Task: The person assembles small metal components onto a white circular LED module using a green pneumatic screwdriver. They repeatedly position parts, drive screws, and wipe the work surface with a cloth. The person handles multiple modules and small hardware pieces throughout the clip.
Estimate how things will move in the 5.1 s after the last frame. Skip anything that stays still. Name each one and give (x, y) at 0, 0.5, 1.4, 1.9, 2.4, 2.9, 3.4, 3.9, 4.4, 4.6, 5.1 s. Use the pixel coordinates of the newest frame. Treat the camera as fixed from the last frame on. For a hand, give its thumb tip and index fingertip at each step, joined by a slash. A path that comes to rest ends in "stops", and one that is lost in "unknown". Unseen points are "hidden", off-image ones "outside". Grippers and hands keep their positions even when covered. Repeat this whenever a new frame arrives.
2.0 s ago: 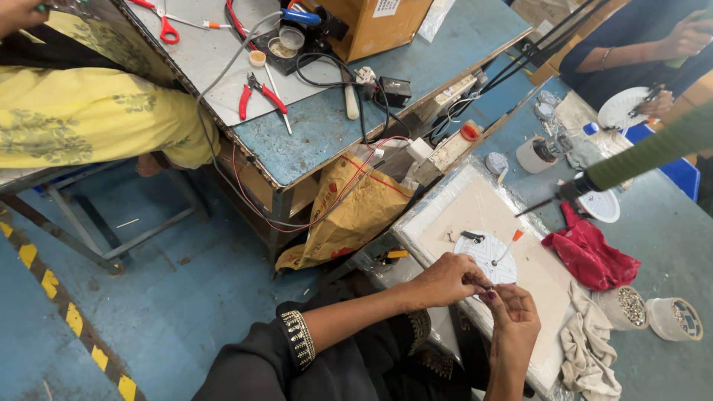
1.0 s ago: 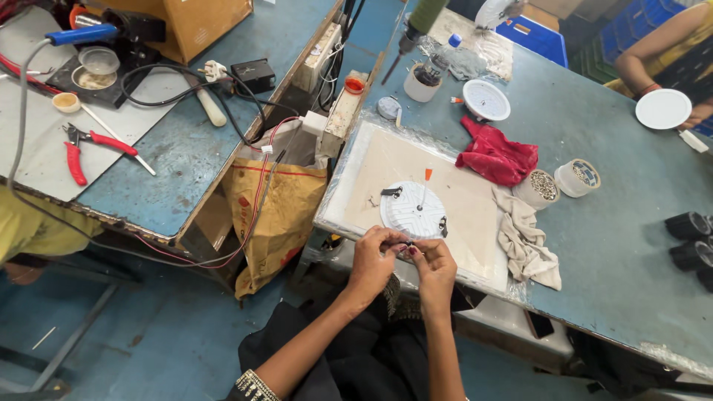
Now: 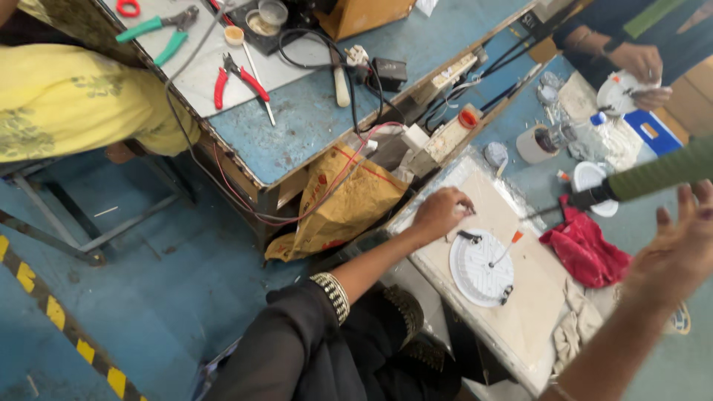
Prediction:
green powered screwdriver: (660, 174) (676, 187) (609, 155) (611, 156) (608, 161) (607, 165) (620, 160) (631, 177) (611, 175) (610, 175) (604, 174)
right hand: (692, 212)/(700, 188) outside/(700, 159) (615, 170)/(570, 153) (618, 173)/(570, 154) (619, 179)/(569, 155) (618, 182)/(566, 161) (631, 178)/(574, 158) (643, 195)/(582, 172) (620, 191)/(573, 166) (620, 191)/(572, 166) (615, 191)/(567, 165)

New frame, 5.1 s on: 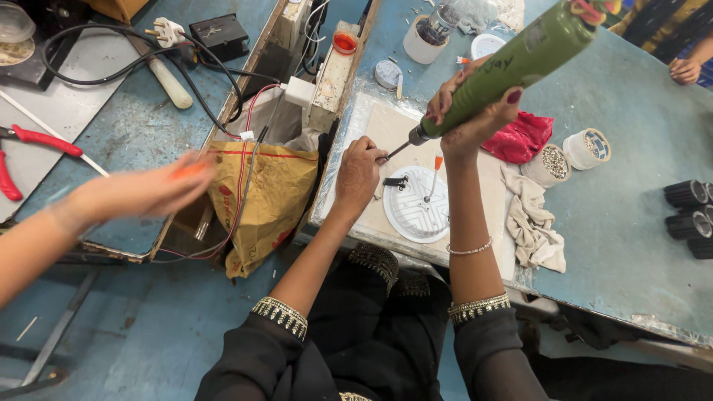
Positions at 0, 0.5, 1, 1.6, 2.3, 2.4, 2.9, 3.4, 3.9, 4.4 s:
green powered screwdriver: (507, 71) (519, 52) (474, 59) stops
small black clamp with screws: (382, 159) (389, 157) (437, 206) (445, 214) (437, 215) (436, 215) (437, 215) (437, 215) (437, 216) (432, 214)
left hand: (383, 159)/(386, 156) (385, 156)/(386, 153) (436, 205)/(432, 201) (426, 213)/(424, 206) (425, 207)/(422, 198) (424, 202)/(420, 199) (422, 197)/(423, 198) (423, 207)/(425, 203) (403, 239)/(420, 226) (403, 241)/(421, 229)
right hand: (524, 95)/(466, 78) (594, 27)/(512, 33) (445, 216)/(443, 202) (449, 219)/(449, 213) (440, 219)/(440, 215) (439, 219)/(439, 216) (441, 220)/(441, 217) (441, 220)/(441, 217) (442, 222)/(442, 219) (437, 221)/(436, 211)

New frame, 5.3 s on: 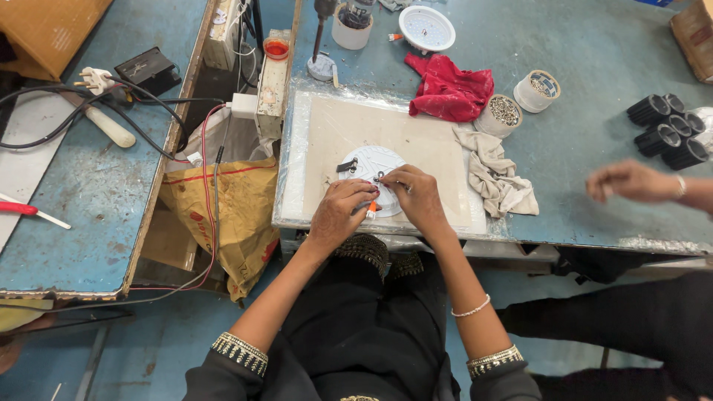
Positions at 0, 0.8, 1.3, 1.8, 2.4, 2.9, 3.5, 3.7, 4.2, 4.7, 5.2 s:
green powered screwdriver: (325, 6) (325, 6) (325, 6) outside (429, 68) (421, 81) (434, 69) stops
left hand: (369, 207)/(375, 195) (371, 184)/(376, 174) (379, 187)/(380, 181) (377, 184)/(377, 179) (373, 181)/(374, 177) (375, 182)/(375, 178) (377, 181)/(378, 174) (377, 183)/(378, 175) (376, 183)/(376, 176) (367, 161)/(373, 149) (365, 159)/(371, 149)
right hand: (390, 182)/(383, 178) (389, 185)/(385, 181) (420, 117)/(415, 105) outside (530, 73)/(462, 63) (501, 84)/(447, 77) (506, 82)/(445, 78) (504, 77)/(443, 76) (496, 84)/(435, 82) (499, 78)/(432, 85) (485, 86)/(419, 90)

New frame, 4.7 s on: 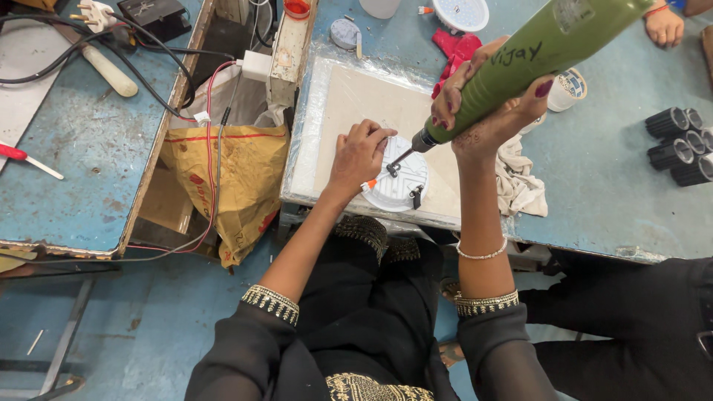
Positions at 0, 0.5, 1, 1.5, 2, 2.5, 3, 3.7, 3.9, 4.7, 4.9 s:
green powered screwdriver: (524, 65) (513, 66) (533, 57) (542, 70) (523, 87) (536, 75) (544, 76) (543, 70) (537, 69) (550, 70) (547, 66)
left hand: (384, 147)/(392, 135) (382, 145)/(390, 134) (372, 144)/(374, 129) (375, 151)/(389, 130) (377, 157)/(396, 144) (378, 149)/(395, 136) stops
right hand: (560, 82)/(479, 77) (540, 88)/(462, 80) (544, 87)/(474, 67) (557, 100)/(491, 67) (536, 112)/(483, 92) (547, 104)/(479, 89) (570, 107)/(487, 91) (567, 100)/(481, 95) (563, 99)/(475, 94) (576, 103)/(495, 96) (575, 99)/(492, 92)

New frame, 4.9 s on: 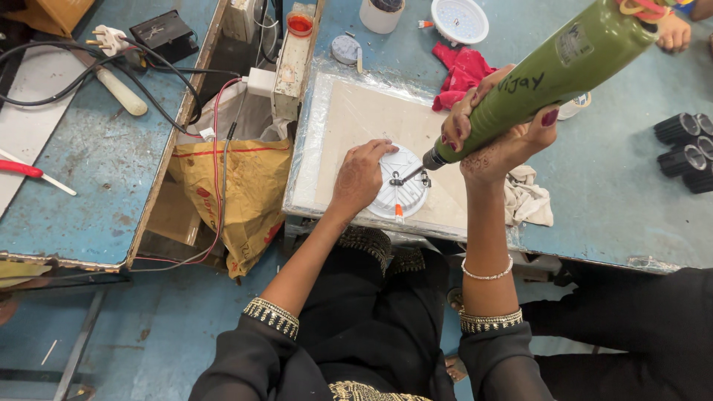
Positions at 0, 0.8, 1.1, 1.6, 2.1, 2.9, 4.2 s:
green powered screwdriver: (537, 80) (536, 78) (540, 53) (493, 8) stops
white round LED module: (396, 180) (409, 194) (431, 216) (500, 226) (575, 110) outside (545, 71)
off-white cloth rag: (527, 197) (527, 197) (527, 197) (527, 197) (527, 197) (527, 197) (550, 207)
left hand: (373, 162)/(392, 150) (373, 163)/(391, 151) (372, 181)/(397, 167) (391, 197)/(402, 192) (397, 123)/(409, 120) (390, 119)/(409, 127) (314, 134)/(363, 118)
right hand: (566, 111)/(485, 105) (571, 109)/(486, 104) (595, 66)/(503, 73) (487, 80)/(480, 65) (471, 123)/(473, 105) (488, 26)/(488, 27) (502, 163)/(512, 149)

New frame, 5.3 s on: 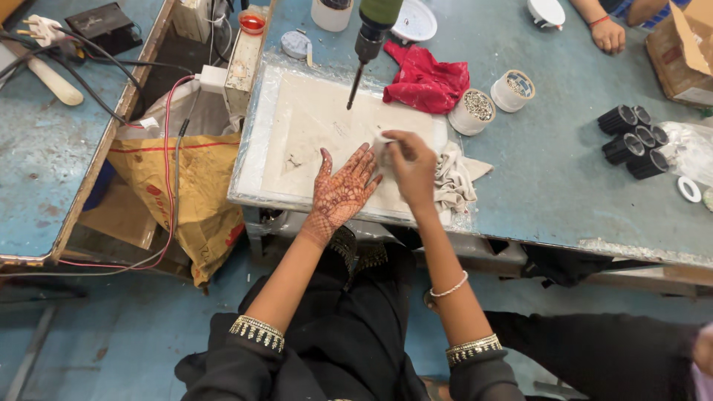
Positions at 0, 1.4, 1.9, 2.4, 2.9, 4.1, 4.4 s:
off-white cloth rag: (446, 176) (402, 176) (411, 166) (419, 162) (414, 170) (423, 177) (431, 182)
left hand: (322, 150)/(368, 146) (369, 189)/(364, 162) (334, 155)/(366, 146) (323, 152)/(373, 150) (319, 156)/(366, 147) (346, 160)/(369, 163) (355, 148)/(360, 170)
right hand: (391, 145)/(387, 135) (320, 177)/(321, 159) (355, 154)/(355, 135) (364, 172)/(365, 160) (363, 171)/(365, 165) (351, 197)/(353, 175) (378, 199)/(360, 184)

